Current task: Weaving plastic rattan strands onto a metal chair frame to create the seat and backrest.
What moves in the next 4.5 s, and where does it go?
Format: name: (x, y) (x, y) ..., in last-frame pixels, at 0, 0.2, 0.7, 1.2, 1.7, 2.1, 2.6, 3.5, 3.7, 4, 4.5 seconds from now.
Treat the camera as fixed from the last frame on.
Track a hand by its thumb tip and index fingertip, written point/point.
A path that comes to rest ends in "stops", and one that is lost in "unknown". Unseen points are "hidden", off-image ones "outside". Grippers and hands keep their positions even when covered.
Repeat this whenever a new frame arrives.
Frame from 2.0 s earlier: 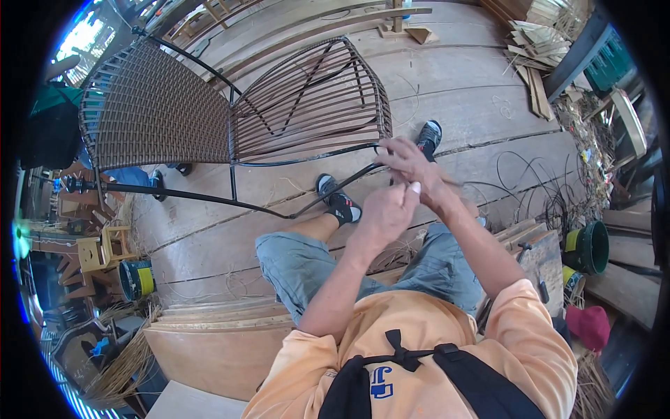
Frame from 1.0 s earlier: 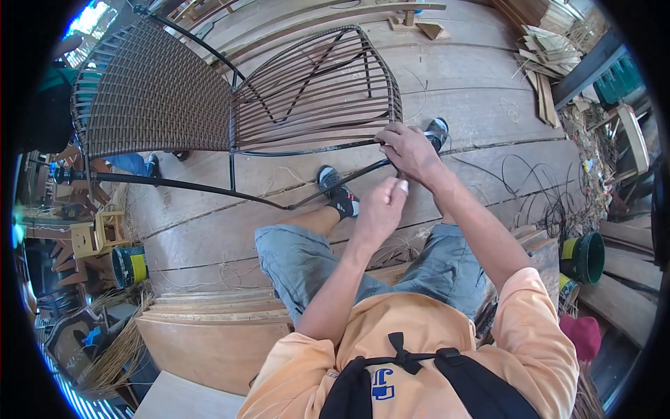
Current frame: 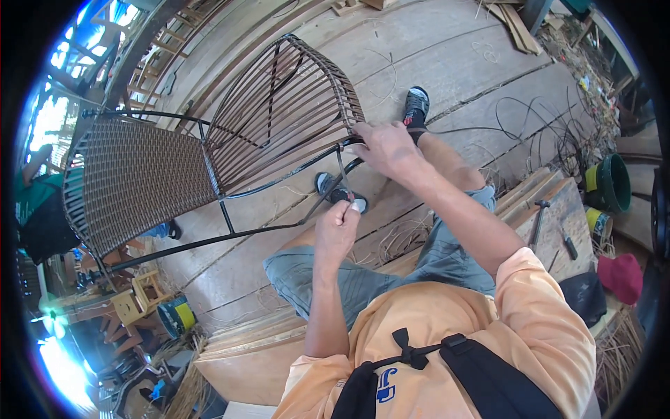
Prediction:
metal chair frame with brown weave: (213, 166) (214, 163) (214, 158) (216, 162) (216, 162) (216, 162) (216, 162) (222, 164) (219, 162) (226, 159) (232, 159)
brown plastic rattan strand: (344, 180) (349, 186) (323, 169) (331, 157) (350, 179) (379, 207) (396, 166) (348, 207) (345, 204) (345, 192) (351, 174)
left hand: (352, 209)/(350, 220) (361, 209)/(357, 221) (325, 197)/(326, 189) (330, 175)/(331, 177) (344, 185)/(357, 185) (385, 210)/(394, 215) (350, 184)/(341, 179) (335, 153)/(335, 141) (337, 152)/(334, 143) (345, 148)/(343, 138) (351, 147)/(350, 136)
right hand: (356, 148)/(358, 135) (339, 147)/(342, 132) (366, 150)/(364, 142) (374, 156)/(371, 157) (373, 217)/(372, 216) (376, 185)/(368, 183) (403, 157)/(394, 158) (354, 180)/(350, 177) (357, 175)/(352, 171) (351, 158)/(346, 153) (350, 147)/(344, 148)

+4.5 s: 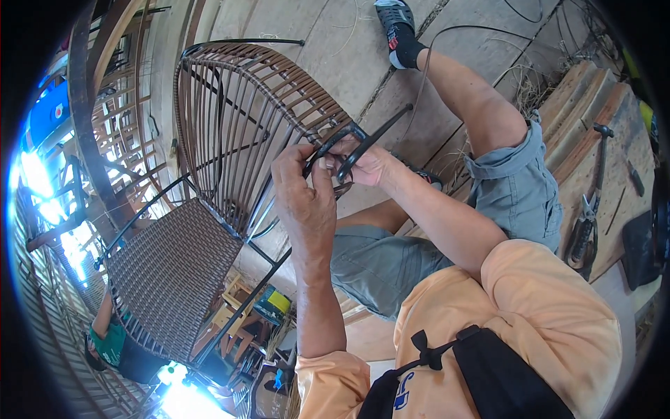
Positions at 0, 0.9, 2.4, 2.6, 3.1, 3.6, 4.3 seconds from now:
metal chair frame with brown weave: (224, 213) (224, 210) (224, 215) (224, 215) (221, 229) stops
brown plastic rattan strand: (340, 186) (337, 188) (336, 159) (336, 159) (352, 147) (360, 152) (335, 145)
left hand: (320, 163)/(309, 152) (314, 165)/(309, 151) (334, 172)/(334, 158) (330, 175)/(329, 166) (323, 166)/(316, 153) (316, 173)/(313, 162) (309, 181)/(303, 181)
right hand: (327, 142)/(321, 145) (328, 144)/(317, 150) (317, 166)/(317, 167) (338, 158)/(336, 159) (353, 173)/(357, 180) (364, 167)/(361, 171) (342, 175)/(330, 157)

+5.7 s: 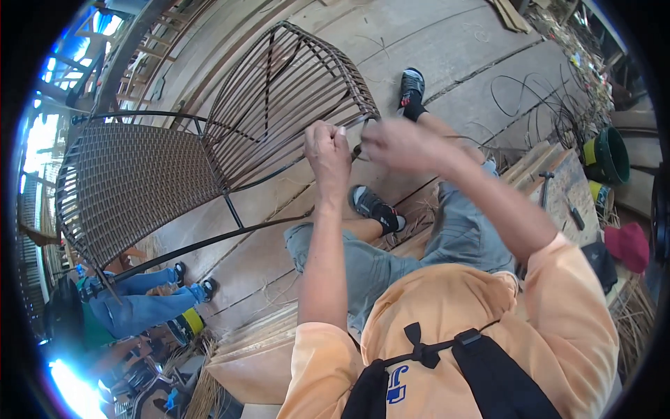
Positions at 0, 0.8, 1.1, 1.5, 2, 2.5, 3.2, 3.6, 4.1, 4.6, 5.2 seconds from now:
metal chair frame with brown weave: (217, 157) (216, 163) (220, 154) (220, 156) (223, 154) (225, 152) (231, 148) (230, 152) (227, 149) (228, 145) (224, 143)
brown plastic rattan strand: (354, 124) (386, 138) (398, 152) (362, 124) (345, 141) (365, 128) (384, 140) (381, 142) (381, 144) (389, 150) (367, 154)
left hand: (343, 130)/(336, 134) (348, 140)/(344, 128) (351, 134)/(345, 125) (343, 131)/(340, 129) (338, 134)/(336, 132) (339, 128)/(331, 126) (357, 131)/(352, 120) (361, 130)/(351, 129) (355, 124)/(342, 138) (357, 123)/(343, 136) (277, 310)/(279, 315)
right hand: (364, 144)/(371, 144) (341, 26)/(341, 36) unknown

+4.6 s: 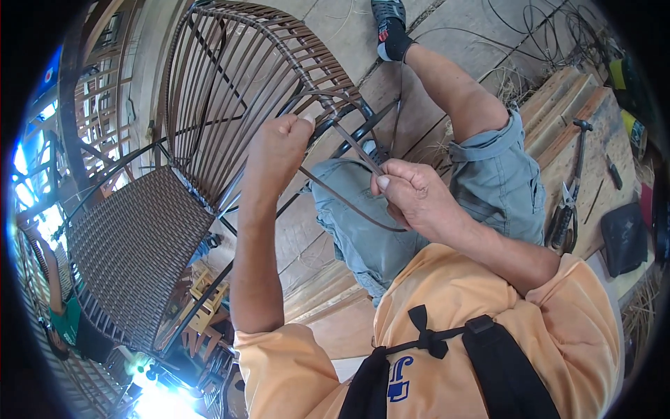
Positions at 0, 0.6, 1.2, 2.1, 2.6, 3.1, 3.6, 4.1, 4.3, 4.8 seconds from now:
brown plastic rattan strand: (358, 149) (342, 135) (361, 135) (300, 176) (374, 111) (358, 143) (359, 142) (356, 148) (368, 149) (300, 114)
left hand: (307, 122)/(298, 142) (309, 300)/(313, 302) (299, 160)/(275, 157) (315, 316)/(308, 317) (308, 186)/(307, 183) (296, 183)/(280, 177) (315, 123)/(302, 143) (323, 117)/(308, 138) (318, 115)/(306, 135) (318, 138)/(305, 132)
right hand: (377, 180)/(377, 194) (387, 170)/(385, 183) (387, 167)/(384, 179) (396, 161)/(392, 173) unknown

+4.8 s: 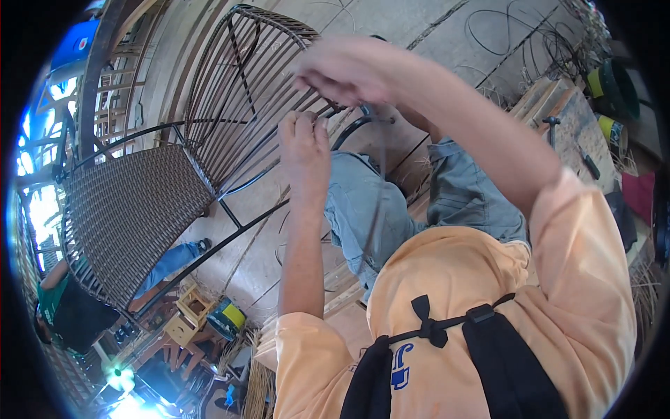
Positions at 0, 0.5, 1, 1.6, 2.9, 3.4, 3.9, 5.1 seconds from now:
metal chair frame with brown weave: (204, 168) (202, 167) (209, 158) (212, 155) (202, 147) (213, 155) (215, 152) (204, 160)
brown plastic rattan strand: (314, 96) (276, 167) (302, 173) (348, 133) (359, 124) (366, 120) (372, 125) (312, 124)
left hand: (324, 123)/(314, 116) (327, 121)/(321, 115) (333, 113)/(328, 107) (329, 184)/(330, 169) (318, 106)/(311, 114) (339, 116)/(336, 103) (352, 104)/(334, 102) (297, 81)/(291, 79)
right hand: (301, 83)/(311, 97) (242, 108)/(269, 109) (338, 136)/(343, 113) (371, 131)/(372, 140) (388, 141)/(389, 153) (388, 139)/(388, 152) (385, 140)/(387, 155) (332, 112)/(328, 115)

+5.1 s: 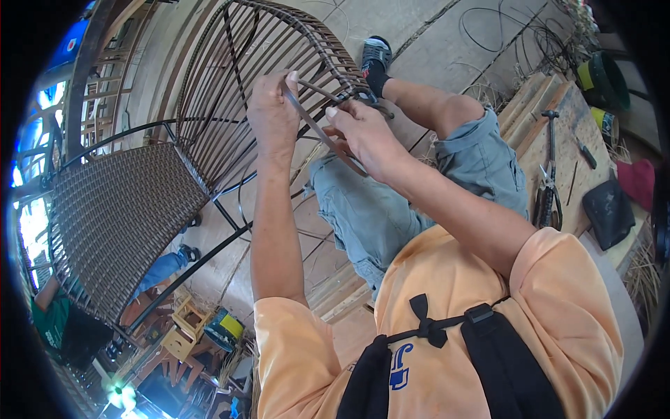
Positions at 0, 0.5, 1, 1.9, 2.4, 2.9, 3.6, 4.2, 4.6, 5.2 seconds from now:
metal chair frame with brown weave: (196, 164) (193, 164) (194, 159) (194, 159) (208, 145) (208, 150) (196, 155) (194, 159) (196, 155) (198, 155)
brown plastic rattan strand: (312, 120) (307, 149) (323, 126) (357, 125) (377, 128) (369, 128) (321, 128) (330, 132) (334, 122) (278, 203)
left hand: (295, 76)/(288, 75) (283, 132)/(280, 131) (293, 124)/(292, 120) (262, 152)/(257, 140) (339, 103)/(334, 96) (341, 99)/(336, 94) (314, 80)/(316, 94) (302, 113)/(296, 110) (263, 90)/(267, 83) (319, 90)/(318, 91)
right hand: (333, 107)/(328, 111) (337, 97)/(333, 99) (340, 104)/(342, 122) (389, 151)/(394, 149) (415, 160)/(410, 173) (394, 174)/(393, 182) (333, 93)/(328, 106) (332, 93)/(330, 111) (353, 105)/(360, 114) (362, 189)/(342, 177)

